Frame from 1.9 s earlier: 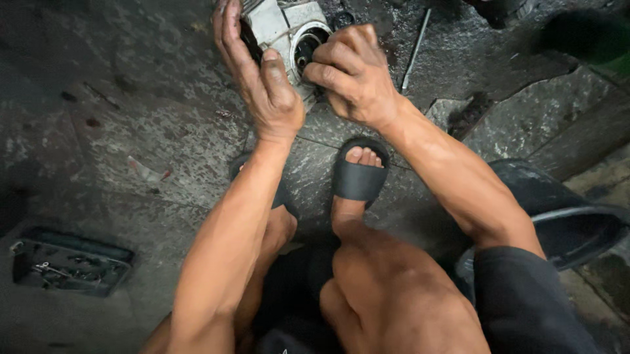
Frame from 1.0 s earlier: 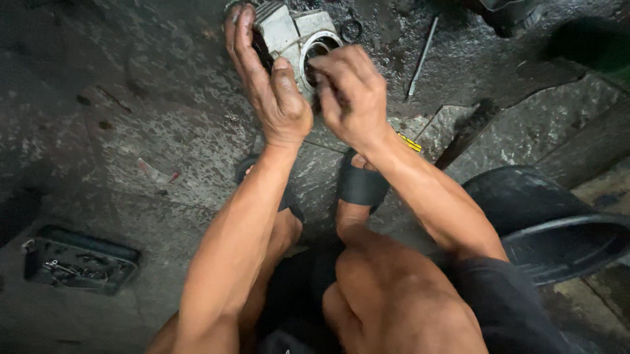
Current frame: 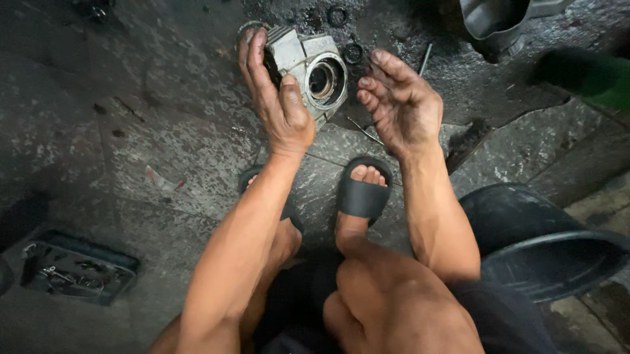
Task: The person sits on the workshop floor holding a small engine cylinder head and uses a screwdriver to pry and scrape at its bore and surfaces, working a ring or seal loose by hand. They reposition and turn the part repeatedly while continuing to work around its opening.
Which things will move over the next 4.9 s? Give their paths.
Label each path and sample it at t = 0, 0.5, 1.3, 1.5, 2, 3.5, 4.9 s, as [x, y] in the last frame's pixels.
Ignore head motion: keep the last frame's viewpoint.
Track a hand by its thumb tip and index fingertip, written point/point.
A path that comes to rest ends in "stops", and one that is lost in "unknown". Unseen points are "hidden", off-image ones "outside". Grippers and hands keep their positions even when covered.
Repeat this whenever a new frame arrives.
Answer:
thin dark scraper blade: hidden [327, 60] [326, 74] [333, 79] hidden hidden [342, 84]
right hand: [387, 86]/[380, 63] [341, 91]/[342, 71] [328, 78]/[327, 65] [323, 76]/[323, 62] [320, 80]/[319, 72] [320, 92]/[316, 81] [330, 70]/[334, 65]

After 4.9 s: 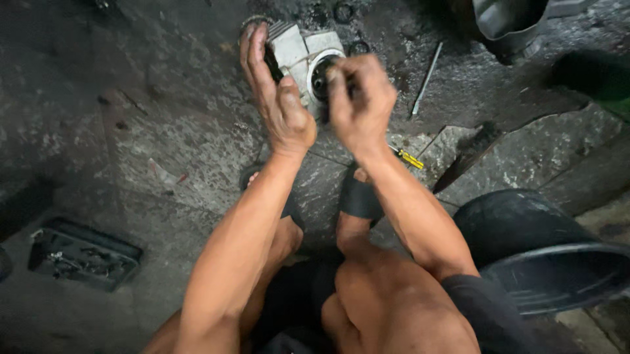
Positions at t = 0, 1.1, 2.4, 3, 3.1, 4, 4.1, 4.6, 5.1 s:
silver engine cylinder head: [307, 68] [302, 57] [294, 55] stops
thin dark scraper blade: [346, 83] [332, 58] [317, 61] hidden hidden [300, 75] [300, 74] [302, 66] [303, 59]
left hand: [284, 79]/[261, 34] [269, 22]/[268, 24] [260, 11]/[253, 44] [260, 10]/[253, 45] [260, 11]/[252, 45] [261, 4]/[254, 38] stops
right hand: [334, 68]/[338, 63] [334, 73]/[334, 62] [310, 51]/[310, 46] [310, 52]/[309, 46] [308, 55]/[306, 48] [304, 67]/[302, 59] stops

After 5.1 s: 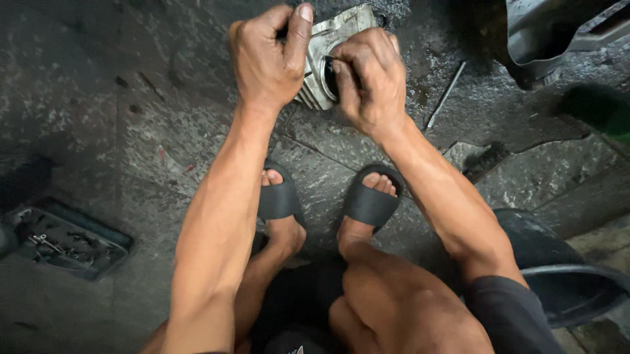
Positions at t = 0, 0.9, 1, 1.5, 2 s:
thin dark scraper blade: [336, 62] [349, 46] hidden hidden hidden
left hand: [306, 5]/[289, 41] [301, 3]/[299, 30] [300, 3]/[299, 30] outside/[299, 26] [301, 2]/[302, 20]
right hand: [337, 68]/[339, 61] [341, 56]/[344, 47] [338, 60]/[340, 52] [337, 79]/[335, 71] [338, 63]/[336, 57]

